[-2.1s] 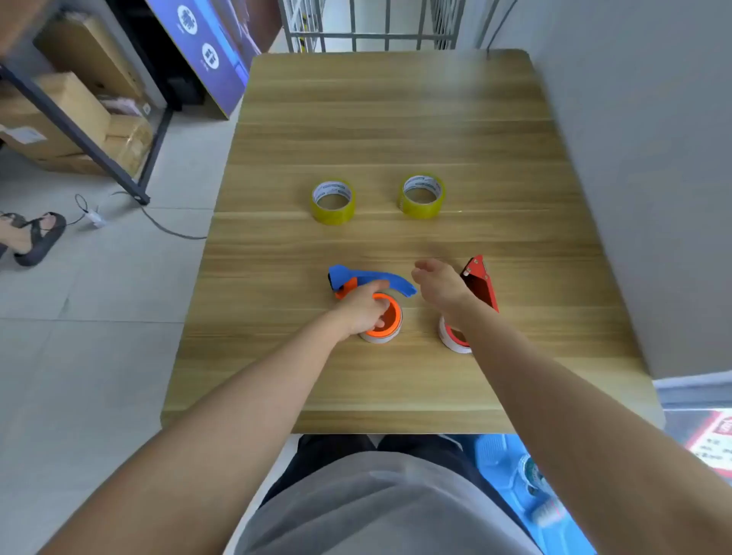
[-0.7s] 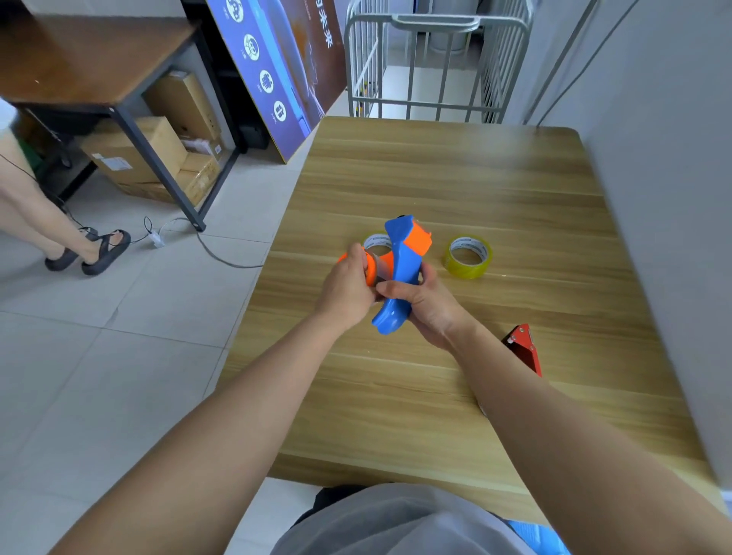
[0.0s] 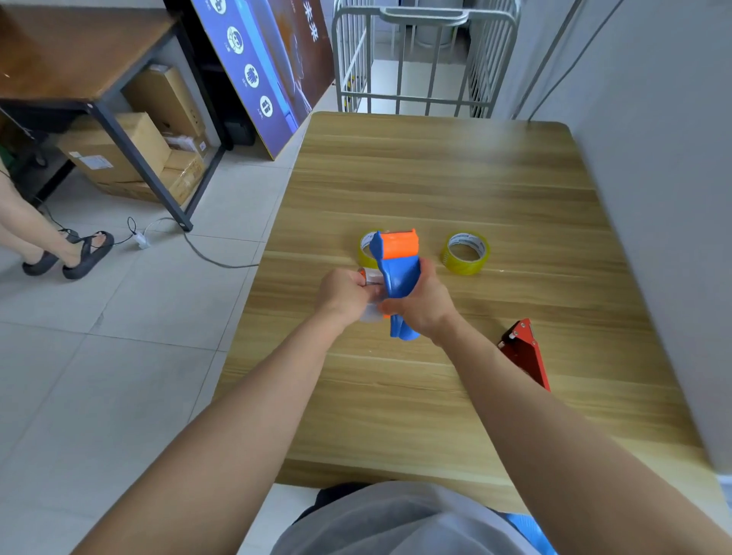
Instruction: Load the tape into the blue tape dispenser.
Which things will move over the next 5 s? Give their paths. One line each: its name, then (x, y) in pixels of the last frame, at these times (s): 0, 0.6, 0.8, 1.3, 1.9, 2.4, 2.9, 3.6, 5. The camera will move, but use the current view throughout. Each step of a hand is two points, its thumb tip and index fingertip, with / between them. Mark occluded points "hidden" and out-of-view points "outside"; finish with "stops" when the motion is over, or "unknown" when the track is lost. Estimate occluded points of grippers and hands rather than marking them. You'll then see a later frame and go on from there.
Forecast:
blue and orange tape dispenser: (398, 275) (424, 290) (422, 293) (436, 286) (452, 282) (456, 263) (463, 245) (442, 246) (412, 275)
empty tape core with green lining: (372, 295) (330, 318) (331, 329) stops
yellow tape roll: (368, 246) (368, 246) (368, 246) (368, 246) (378, 260) (389, 230) (385, 228) (402, 258) (396, 247)
left hand: (383, 290)/(370, 303) (325, 331)/(326, 340) (325, 345)/(324, 355) (358, 270)/(360, 266) (362, 268)/(371, 265) (383, 230)/(383, 227) (382, 211)/(381, 218) (414, 243)/(406, 247) (398, 251)/(394, 233)
right hand: (382, 306)/(406, 270) (407, 305)/(431, 283) (405, 306)/(426, 287) (420, 295)/(436, 279) (436, 288)/(456, 278) (437, 271)/(454, 259) (440, 255)/(469, 235) (417, 265)/(442, 231) (399, 316)/(390, 274)

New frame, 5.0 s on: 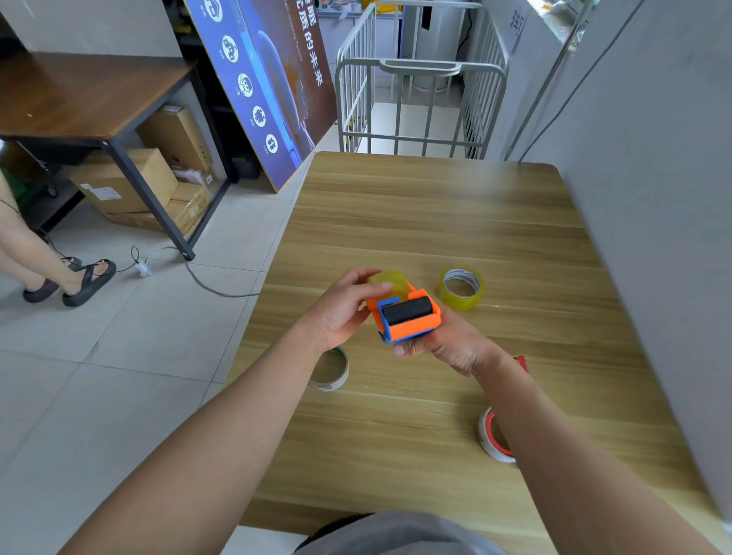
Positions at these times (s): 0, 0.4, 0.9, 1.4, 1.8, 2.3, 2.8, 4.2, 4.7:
blue and orange tape dispenser: (405, 315) (392, 324) (385, 335) (387, 334) (386, 333) (382, 333) (377, 336) (410, 316) (419, 324)
yellow tape roll: (390, 286) (379, 296) (367, 305) (373, 309) (365, 306) (358, 308) (350, 311) (376, 318) (382, 326)
left hand: (392, 290)/(388, 272) (374, 279)/(384, 272) (364, 276)/(383, 275) (376, 299)/(380, 271) (353, 284)/(370, 273) (351, 278)/(366, 269) (345, 273)/(371, 272) (349, 289)/(359, 294) (359, 293)/(365, 292)
right hand: (393, 355)/(384, 313) (397, 359)/(386, 325) (393, 357)/(386, 336) (398, 358)/(391, 339) (388, 349)/(383, 337) (395, 341)/(392, 340) (387, 342)/(380, 338) (413, 355)/(399, 330) (421, 368)/(406, 343)

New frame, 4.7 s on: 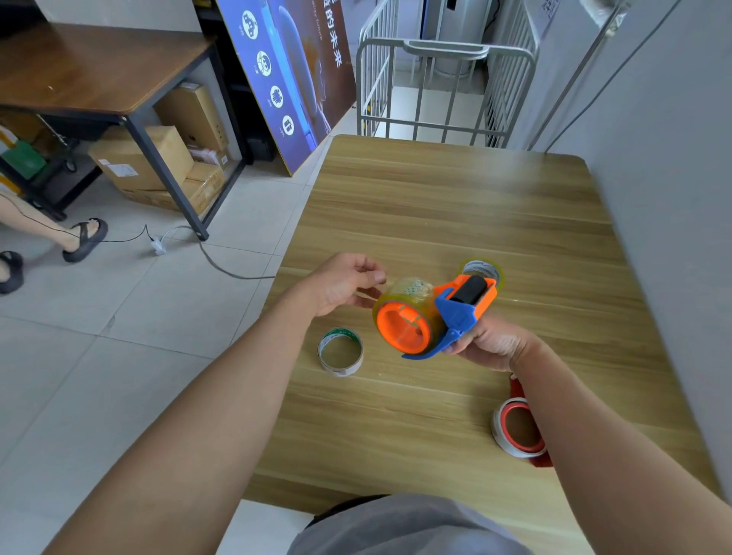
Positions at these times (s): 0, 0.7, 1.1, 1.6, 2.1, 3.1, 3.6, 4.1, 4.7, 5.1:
blue and orange tape dispenser: (443, 315) (432, 325) (431, 328) (448, 307) (454, 268) (429, 282) (425, 283) (429, 272) (427, 253) (414, 255)
yellow tape roll: (405, 315) (401, 334) (400, 336) (413, 323) (425, 287) (414, 316) (402, 310) (404, 306) (364, 302) (379, 291)
left hand: (381, 280)/(388, 279) (423, 297)/(430, 297) (413, 299)/(415, 296) (416, 277)/(418, 276) (401, 255)/(412, 246) (425, 291)/(404, 271) (395, 304)/(392, 272) (391, 295)/(392, 270) (370, 271)/(365, 275) (378, 271)/(377, 263)
right hand: (443, 359)/(429, 333) (442, 367)/(428, 345) (447, 367)/(428, 347) (457, 342)/(423, 317) (434, 298)/(428, 282) (426, 296)/(418, 292) (428, 296)/(412, 284) (430, 278)/(417, 272) (414, 266)/(427, 249) (398, 276)/(415, 256)

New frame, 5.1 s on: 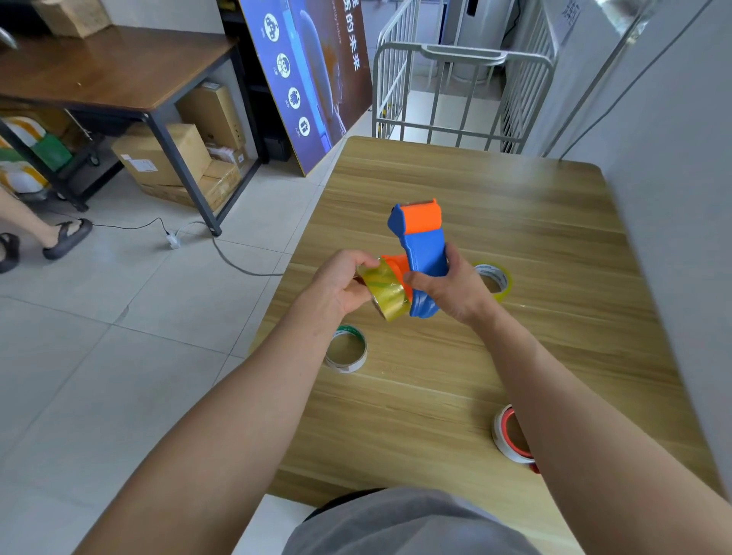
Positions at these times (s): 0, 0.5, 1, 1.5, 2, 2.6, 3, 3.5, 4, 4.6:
blue and orange tape dispenser: (420, 254) (416, 250) (418, 254) (417, 244) (398, 283) (397, 302) (399, 307) (397, 309) (398, 318) (402, 320)
yellow tape roll: (384, 288) (390, 286) (381, 272) (387, 265) (380, 274) (372, 284) (377, 288) (374, 290) (376, 295) (383, 297)
left hand: (383, 268)/(383, 261) (385, 257)/(378, 258) (384, 231)/(385, 265) (367, 229)/(379, 252) (375, 263)/(372, 263) (375, 269)/(375, 264) (368, 286)/(370, 285) (352, 294)/(359, 290) (357, 295)/(364, 290) (377, 285)/(370, 285)
right hand: (403, 274)/(421, 255) (403, 278)/(427, 256) (399, 267)/(417, 258) (400, 282)/(410, 251) (397, 331)/(398, 286) (404, 348)/(400, 303) (408, 350)/(404, 309) (406, 351)/(403, 311) (407, 356)/(402, 318) (409, 358)/(399, 321)

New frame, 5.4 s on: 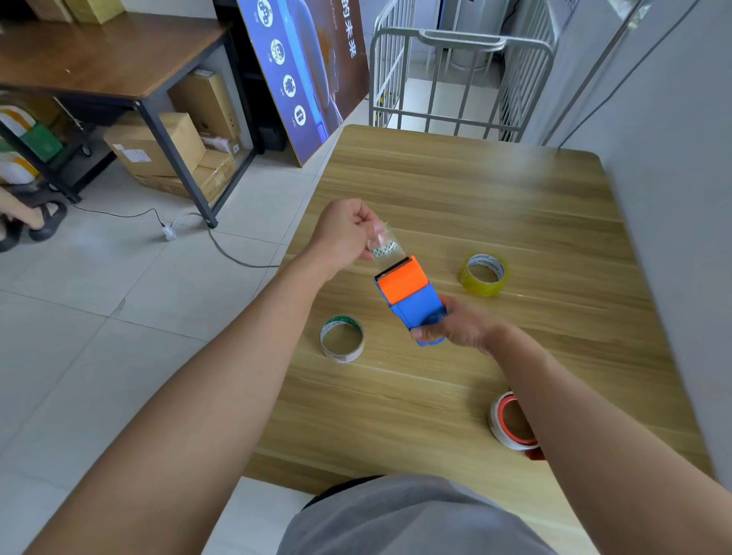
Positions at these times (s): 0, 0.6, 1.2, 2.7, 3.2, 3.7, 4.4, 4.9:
blue and orange tape dispenser: (412, 300) (413, 293) (415, 305) (417, 289) (418, 289) (417, 308) (425, 355) (427, 365)
yellow tape roll: hidden hidden hidden (449, 333) (441, 337) (452, 353) (473, 373) (469, 376)
left hand: (374, 225)/(377, 228) (372, 218)/(375, 223) (381, 244)/(381, 246) (387, 265)/(402, 254) (378, 283)/(401, 243) (379, 296)/(395, 285) (386, 373)/(382, 355) (387, 392)/(383, 367)
right hand: (408, 337)/(407, 318) (406, 325)/(405, 309) (409, 335)/(412, 331) (398, 298)/(413, 303) (395, 300)/(405, 301) (403, 324)/(422, 322) (425, 385)/(436, 365) (418, 390)/(435, 359)

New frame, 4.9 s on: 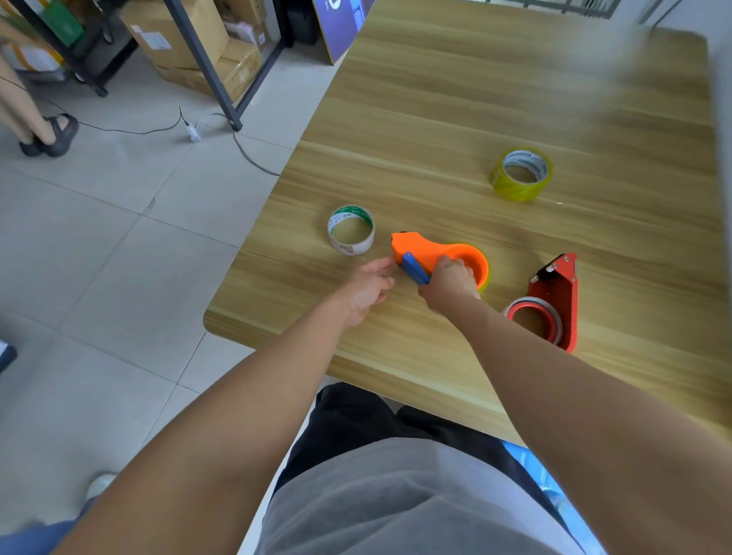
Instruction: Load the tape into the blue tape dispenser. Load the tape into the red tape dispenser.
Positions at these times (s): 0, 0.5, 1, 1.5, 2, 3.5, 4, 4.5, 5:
yellow tape roll: (483, 278) (482, 274) (487, 271) (467, 284) stops
red tape dispenser: (554, 301) (554, 301) (554, 301) (554, 301) (554, 301) (628, 253) (609, 227) (575, 202) (563, 191)
empty white tape core: (532, 320) (532, 320) (532, 320) (532, 320) (532, 320) (605, 290) (575, 241) (478, 163) (432, 200)
left hand: (392, 283)/(391, 260) (389, 283)/(381, 269) (380, 248)/(380, 234) (444, 108)/(448, 109) (579, 144)/(588, 147) (583, 309)/(588, 295) (563, 255)/(561, 248) (474, 181)/(473, 177) (415, 204)/(420, 215)
right hand: (425, 286)/(448, 259) (421, 281)/(447, 258) (421, 243)/(449, 234) (527, 96)/(531, 106) (635, 162)/(651, 174) (606, 264)/(597, 259) (597, 208)/(579, 224) (565, 190)/(556, 209) (550, 185)/(556, 205)

